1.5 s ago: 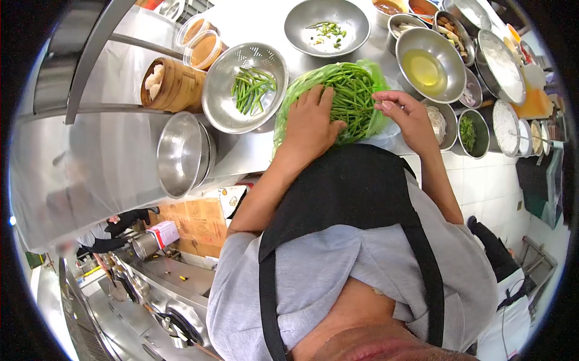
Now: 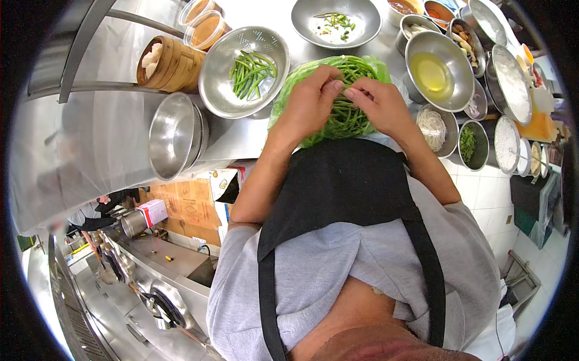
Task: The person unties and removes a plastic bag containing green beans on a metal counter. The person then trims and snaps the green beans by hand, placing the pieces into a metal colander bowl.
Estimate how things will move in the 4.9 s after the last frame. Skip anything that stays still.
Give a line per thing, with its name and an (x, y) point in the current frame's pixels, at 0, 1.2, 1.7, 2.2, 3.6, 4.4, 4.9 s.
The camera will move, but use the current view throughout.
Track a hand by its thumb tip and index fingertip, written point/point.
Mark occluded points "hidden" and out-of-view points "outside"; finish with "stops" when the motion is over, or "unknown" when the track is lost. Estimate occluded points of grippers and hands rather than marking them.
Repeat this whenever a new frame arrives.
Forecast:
handful of green beans: (345, 88) (310, 69) (326, 87) (320, 79) (339, 100) (295, 69) (312, 75)
left hand: (340, 83)/(336, 76) (315, 74)/(320, 62) (323, 79)/(327, 72) (314, 68)/(315, 62) (331, 117)/(331, 108) (315, 69)/(315, 76) (317, 65)/(324, 72)
right hand: (353, 93)/(356, 95) (366, 75)/(358, 83) (341, 104)/(337, 112) (338, 95)/(327, 101) (349, 95)/(344, 94) (361, 77)/(354, 84) (344, 88)/(332, 85)

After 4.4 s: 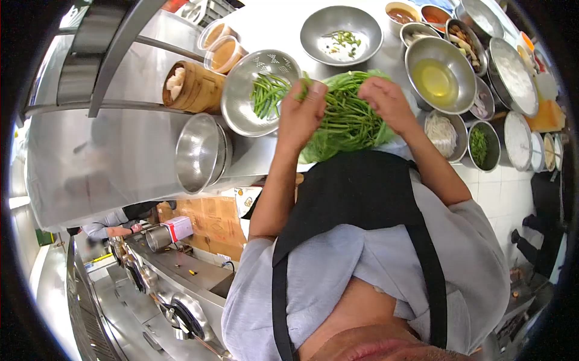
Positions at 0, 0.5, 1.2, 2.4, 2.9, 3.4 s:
handful of green beans: (304, 88) (320, 93) (301, 102) (346, 123) (308, 99) (300, 102)
left hand: (321, 87)/(323, 94) (322, 83)/(330, 89) (311, 90)/(322, 103) (348, 124)/(347, 115) (317, 93)/(325, 103) (314, 95)/(319, 103)
right hand: (365, 90)/(359, 98) (351, 102)/(341, 101) (373, 89)/(365, 101) (361, 121)/(364, 122) (364, 106)/(361, 112) (361, 108)/(357, 109)

